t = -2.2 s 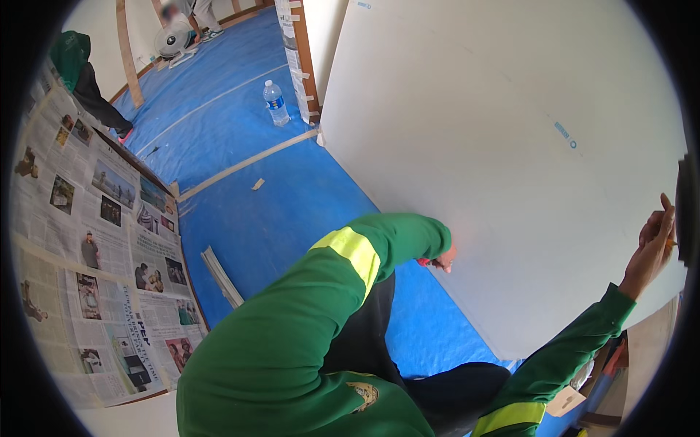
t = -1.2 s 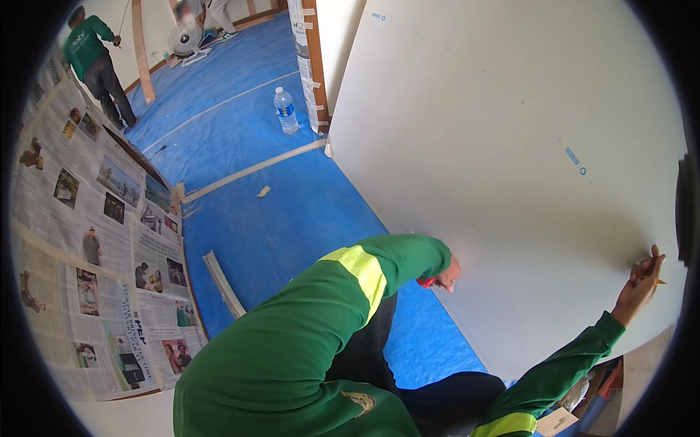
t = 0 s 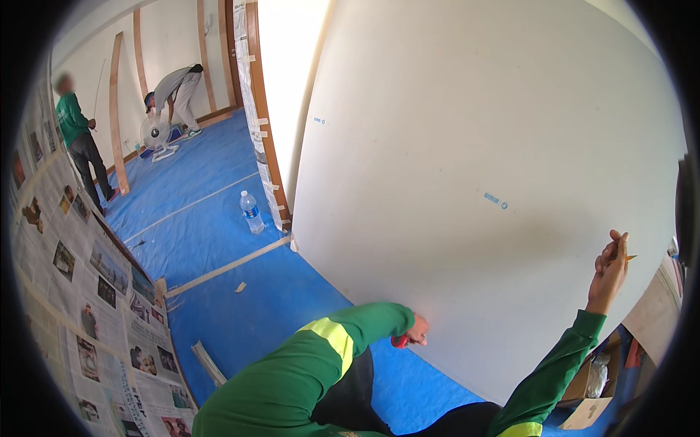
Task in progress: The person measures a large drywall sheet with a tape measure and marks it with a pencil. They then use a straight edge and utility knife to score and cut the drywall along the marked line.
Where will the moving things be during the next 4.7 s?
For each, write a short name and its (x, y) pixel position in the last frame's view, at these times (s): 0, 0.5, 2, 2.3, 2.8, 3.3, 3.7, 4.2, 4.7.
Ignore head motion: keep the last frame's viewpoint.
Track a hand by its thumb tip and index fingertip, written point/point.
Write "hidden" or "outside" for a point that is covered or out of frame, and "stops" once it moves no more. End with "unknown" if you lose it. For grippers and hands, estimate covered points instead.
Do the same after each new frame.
yellow pencil: (630, 257) (631, 257) (643, 262) (647, 261) (653, 258) (650, 259) (640, 259) stops
right hand: (627, 234)/(613, 232) (628, 234)/(615, 231) (640, 237)/(627, 230) (643, 237)/(632, 229) (647, 233)/(635, 224) (646, 234)/(634, 225) (638, 234)/(624, 228) (636, 234)/(621, 229) (634, 230)/(621, 223)

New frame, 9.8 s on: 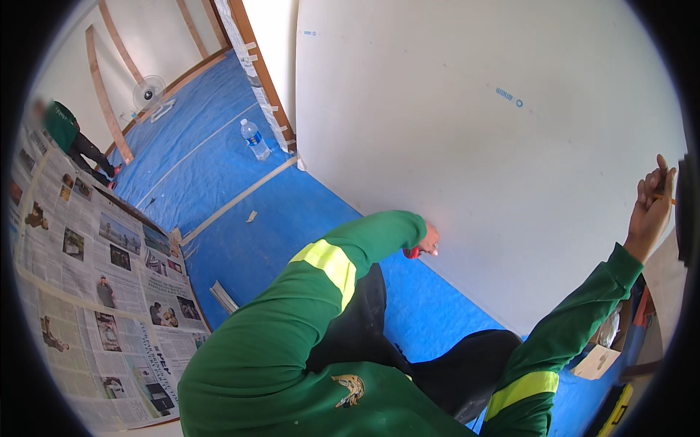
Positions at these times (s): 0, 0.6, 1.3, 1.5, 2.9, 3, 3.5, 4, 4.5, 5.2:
red tape measure: (411, 252) (416, 251) (545, 229) (565, 218) (571, 316) (570, 316) (575, 314) (568, 315) (532, 322) (539, 334)
yellow pencil: (670, 201) hidden (553, 216) (578, 210) (549, 292) (548, 292) (551, 294) (550, 299) (538, 307) (520, 316)
left hand: (434, 254)/(423, 248) (432, 253)/(418, 249) (556, 182)/(551, 196) (584, 171)/(577, 184) (671, 153)/(660, 150) (668, 154)/(659, 154) (665, 161)/(657, 163) (521, 257)/(511, 251) (424, 267)/(419, 262) (470, 279)/(473, 270)
right hand: (669, 170)/(656, 152) (675, 172)/(662, 151) (544, 197)/(553, 180) (577, 191)/(571, 174) (549, 278)/(535, 287) (547, 279)/(533, 288) (550, 281)/(537, 288) (552, 288)/(539, 293) (526, 300)/(515, 304) (522, 307)/(513, 310)

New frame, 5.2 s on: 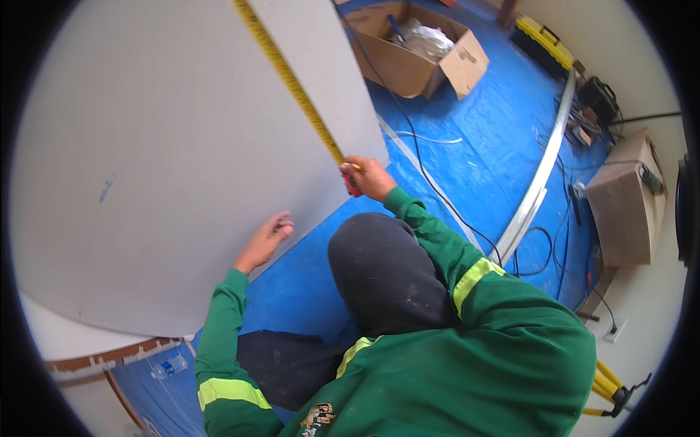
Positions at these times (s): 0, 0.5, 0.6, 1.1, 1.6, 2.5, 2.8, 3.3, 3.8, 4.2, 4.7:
red tape measure: (351, 184) (339, 191) (338, 192) (329, 185) (318, 193) (329, 188) (417, 169) (400, 195) (384, 218) stops
yellow pencil: (355, 167) (336, 178) (336, 178) (328, 170) (318, 166) hidden hidden hidden hidden (281, 243) (366, 271)
left hand: (290, 227)/(289, 214) (278, 127)/(287, 120) (279, 122)/(290, 118) (298, 137)/(310, 139) (312, 143)/(321, 146) (325, 221)/(330, 214) (280, 254)/(280, 246) (290, 261)/(290, 251) (296, 267)/(293, 254) (332, 334)/(323, 319) (361, 359)/(351, 353)
right hand: (343, 165)/(346, 175) (323, 178)/(329, 187) (323, 177)/(329, 187) (315, 170)/(318, 174) (307, 165)/(306, 165) (380, 219)/(376, 214) (393, 220)/(392, 216) (406, 208)/(405, 205) (386, 152)/(385, 149) (271, 246)/(266, 235) (367, 270)/(374, 264)

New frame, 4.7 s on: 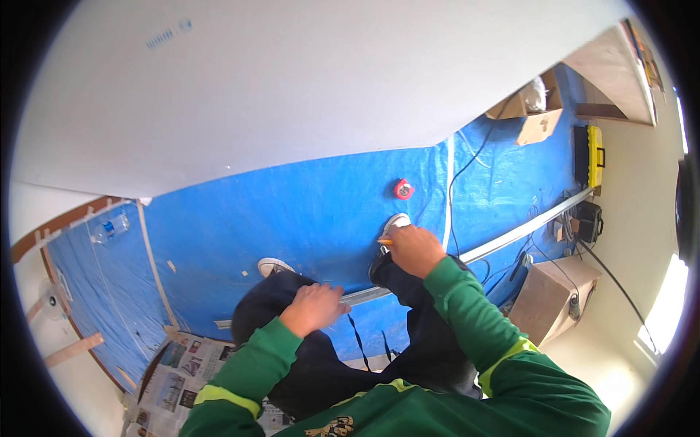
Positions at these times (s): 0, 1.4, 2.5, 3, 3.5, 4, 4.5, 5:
yellow pencil: (385, 241) hidden hidden (625, 318) (648, 306) hidden hidden hidden
left hand: (345, 307)/(334, 295) (505, 225)/(484, 218) (579, 162)/(567, 159) (575, 232)/(564, 235) (567, 337)/(549, 340) (558, 322)/(543, 319) (563, 270)/(552, 262) (465, 393)/(464, 385)
right hand: (388, 243)/(394, 239) (484, 375)/(469, 373) (613, 327)/(606, 326) (630, 312)/(625, 312) (624, 314)/(619, 314) unknown

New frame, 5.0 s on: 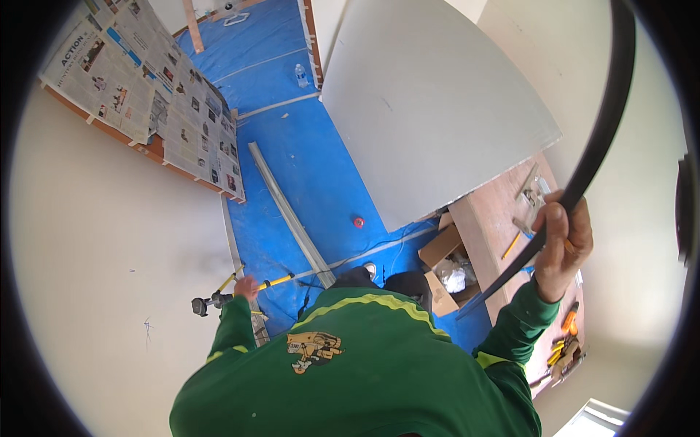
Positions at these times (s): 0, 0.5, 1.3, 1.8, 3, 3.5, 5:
yellow pencil: hidden hidden (332, 54) (369, 43) hidden hidden (442, 322)
long black straight edge: (571, 197) (475, 61) (309, 8) (379, 10) (453, 68) (453, 57) (418, 269)
large drywall sheet: (427, 109) (427, 109) (427, 109) (427, 109) (400, 79) (399, 80) (443, 65)
left hand: (253, 275)/(256, 277) (251, 311)/(251, 308) (345, 105)/(351, 105) (325, 75)/(334, 73) outside/(352, 6) (342, 9)/(343, 17) unknown
right hand: (558, 204)/(548, 203) (447, 51)/(445, 59) (324, 48)/(331, 49) (371, 34)/(378, 33) (469, 19)/(475, 35) (461, 14)/(471, 27) (464, 298)/(463, 300)

